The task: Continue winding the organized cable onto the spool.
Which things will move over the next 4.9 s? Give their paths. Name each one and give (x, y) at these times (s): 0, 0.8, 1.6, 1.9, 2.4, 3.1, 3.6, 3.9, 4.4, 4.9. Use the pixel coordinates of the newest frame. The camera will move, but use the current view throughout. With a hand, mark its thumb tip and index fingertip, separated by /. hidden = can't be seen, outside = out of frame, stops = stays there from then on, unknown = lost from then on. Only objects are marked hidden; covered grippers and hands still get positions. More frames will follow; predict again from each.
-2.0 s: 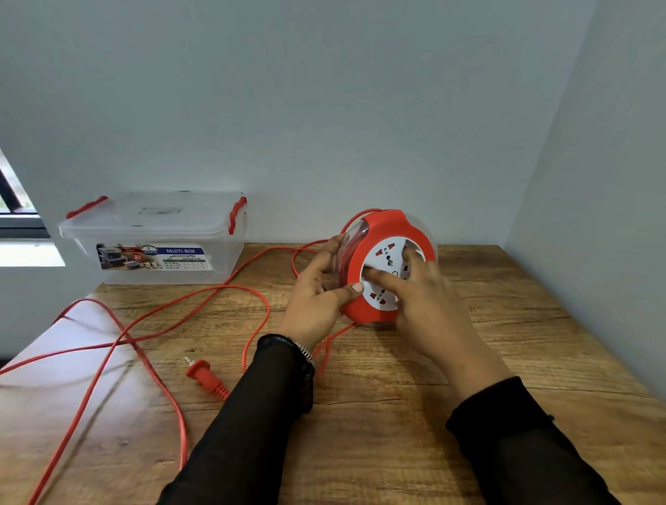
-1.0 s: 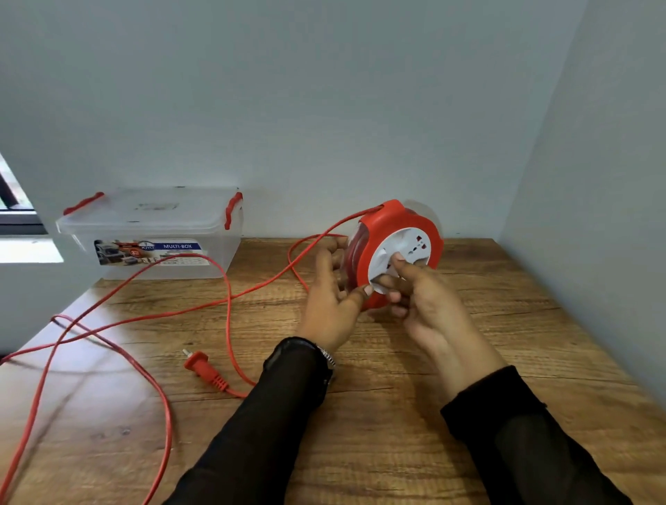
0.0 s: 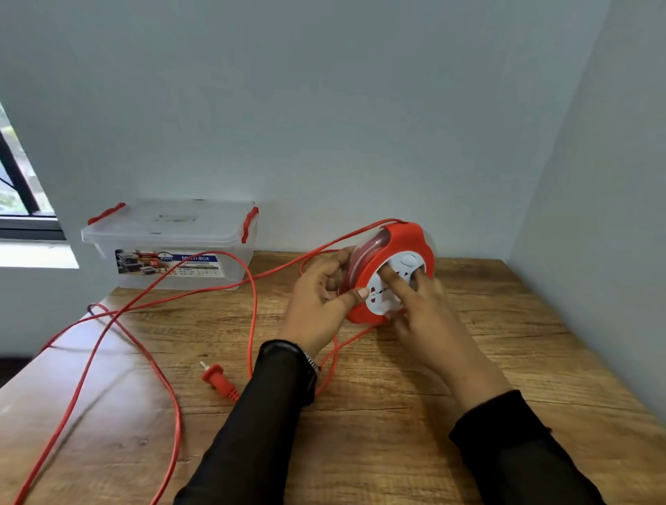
red and white extension cord reel with cable: (390, 272) (411, 270) (376, 261) (383, 274) (400, 267) (411, 271) (394, 262) (383, 273) (397, 269) (409, 265)
left hand: (366, 291)/(359, 249) (384, 301)/(372, 264) (352, 278)/(340, 246) (361, 287)/(349, 244) (374, 285)/(364, 243) (393, 307)/(381, 268) (365, 283)/(357, 260) (364, 283)/(358, 257) (375, 288)/(366, 246) (383, 288)/(378, 252)
right hand: (390, 305)/(378, 256) (406, 267)/(410, 267) (391, 297)/(382, 261) (388, 302)/(369, 261) (387, 294)/(386, 253) (414, 263)/(407, 273) (398, 285)/(393, 288) (392, 297)/(374, 263) (393, 311)/(379, 269) (387, 281)/(418, 244)

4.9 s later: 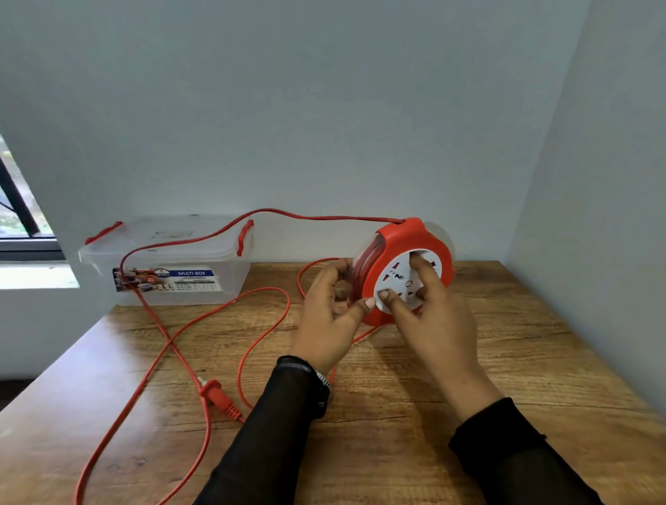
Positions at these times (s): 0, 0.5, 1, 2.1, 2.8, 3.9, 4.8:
red and white extension cord reel with cable: (403, 272) (403, 279) (383, 273) (402, 281) (404, 280) (368, 299) (417, 273)
left hand: (377, 296)/(370, 261) (393, 330)/(373, 299) (363, 297)/(349, 272) (375, 315)/(363, 284) (382, 332)/(366, 298) (353, 279)/(347, 262) (399, 325)/(379, 303)
right hand: (382, 288)/(411, 250) (401, 288)/(401, 292) (392, 292)/(397, 293) (379, 291)/(408, 257) (406, 287)/(402, 292) (362, 322)/(359, 266) (397, 283)/(426, 248)

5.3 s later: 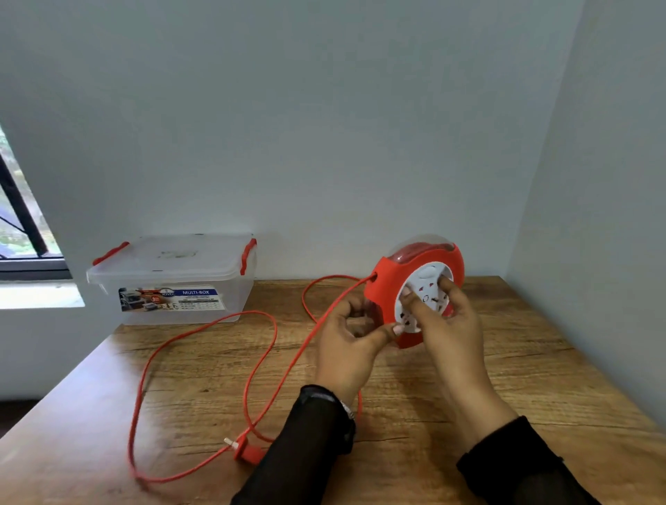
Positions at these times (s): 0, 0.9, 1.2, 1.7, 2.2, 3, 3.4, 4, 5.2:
red and white extension cord reel with cable: (416, 291) (362, 305) (359, 317) (383, 311) (398, 307) (394, 304) (354, 322) (389, 303) (400, 275)
left hand: (401, 332)/(384, 312) (339, 285)/(338, 286) (343, 291)/(336, 291) (363, 320)/(360, 295) (376, 331)/(367, 303) (378, 324)/(366, 296) (336, 309)/(341, 295) (366, 313)/(364, 283) (376, 308)/(357, 277)
right hand: (406, 287)/(428, 273) (385, 316)/(390, 315) (371, 346)/(349, 297) (379, 336)/(372, 282) (381, 311)/(409, 282) (401, 312)/(394, 313) (385, 343)/(346, 310) (391, 335)/(373, 299) (403, 295)/(414, 297)

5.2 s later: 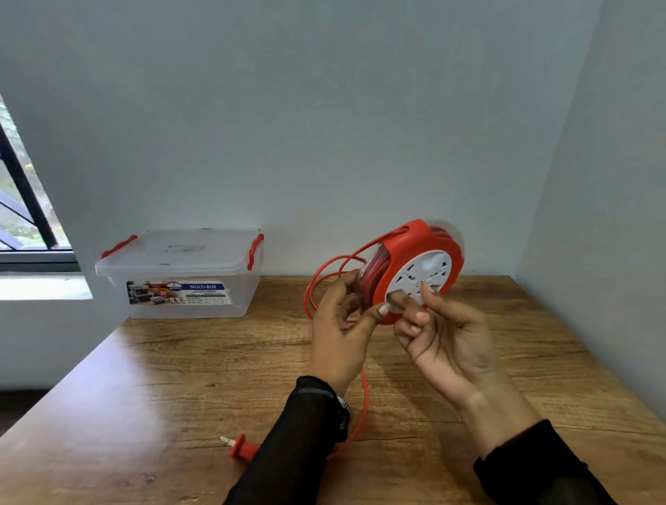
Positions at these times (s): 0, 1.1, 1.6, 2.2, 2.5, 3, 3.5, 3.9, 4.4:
red and white extension cord reel with cable: (411, 272) (388, 303) (409, 296) (409, 310) (418, 308) (429, 301) (422, 292) (425, 290) (393, 283)
left hand: (386, 306)/(367, 274) (371, 304)/(367, 278) (388, 311)/(376, 288) (376, 285)/(358, 275) (290, 287)/(287, 285) (367, 293)/(359, 295) (409, 340)/(396, 309) (409, 339)/(393, 315) (379, 312)/(367, 294)
right hand: (415, 292)/(426, 295) (396, 338)/(373, 305) (391, 314)/(410, 271) (404, 337)/(401, 285) (401, 317)/(421, 275) (408, 300)/(438, 271) (399, 298)/(431, 267) (429, 286)/(424, 294) (418, 298)/(414, 311)

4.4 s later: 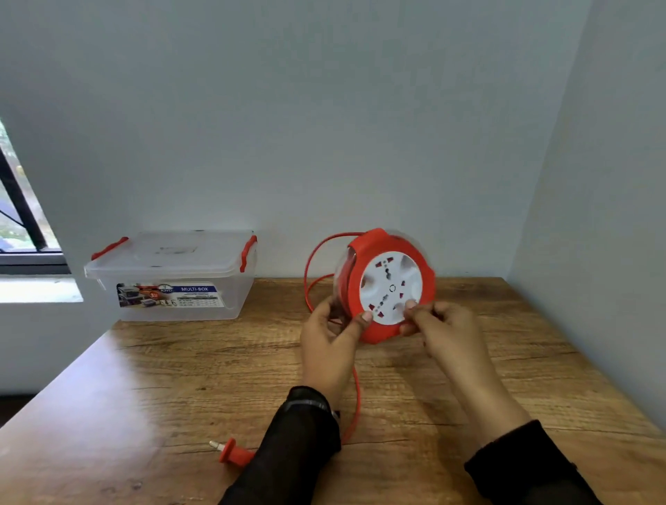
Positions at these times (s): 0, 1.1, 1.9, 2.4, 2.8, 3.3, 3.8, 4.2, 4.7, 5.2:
red and white extension cord reel with cable: (385, 285) (396, 297) (413, 298) (383, 295) (377, 307) (403, 302) (424, 304) (425, 300) (430, 296) (436, 300)
left hand: (371, 314)/(359, 297) (381, 310)/(368, 279) (394, 329)/(383, 299) (365, 303)/(353, 287) (357, 311)/(349, 287) (393, 327)/(376, 284) (416, 330)/(406, 322) (410, 332)/(402, 311) (416, 335)/(399, 316) (421, 343)/(402, 324)
right hand: (410, 300)/(406, 313) (379, 318)/(402, 276) (433, 292)/(415, 311) (393, 317)/(405, 315) (404, 344)/(361, 305) (421, 345)/(397, 312) (440, 325)/(413, 300) (437, 327)/(414, 292) (414, 318)/(435, 279) (445, 296)/(432, 311)

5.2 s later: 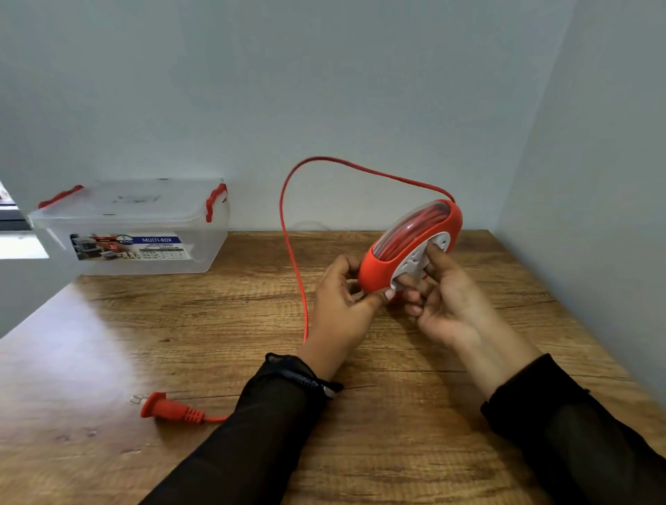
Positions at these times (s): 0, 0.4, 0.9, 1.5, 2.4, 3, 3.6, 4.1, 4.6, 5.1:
red and white extension cord reel with cable: (412, 247) (389, 256) (364, 273) (398, 258) (411, 251) (408, 257) (419, 249) (396, 251) (381, 263) (391, 262)
left hand: (395, 292)/(375, 272) (361, 266)/(356, 253) (337, 254)/(336, 248) (381, 262)/(369, 245) (406, 282)/(375, 254) (388, 273)/(369, 254) (399, 285)/(381, 264) (367, 262)/(357, 237) (343, 246)/(348, 225) (356, 253)/(356, 230)
right hand: (422, 242)/(408, 259) (409, 270)/(421, 267) (379, 299)/(340, 259) (405, 280)/(389, 239) (403, 267)/(423, 227) (402, 278)/(403, 231) (421, 242)/(417, 259) (405, 271)/(408, 266) (394, 308)/(359, 260) (382, 287)/(380, 237)

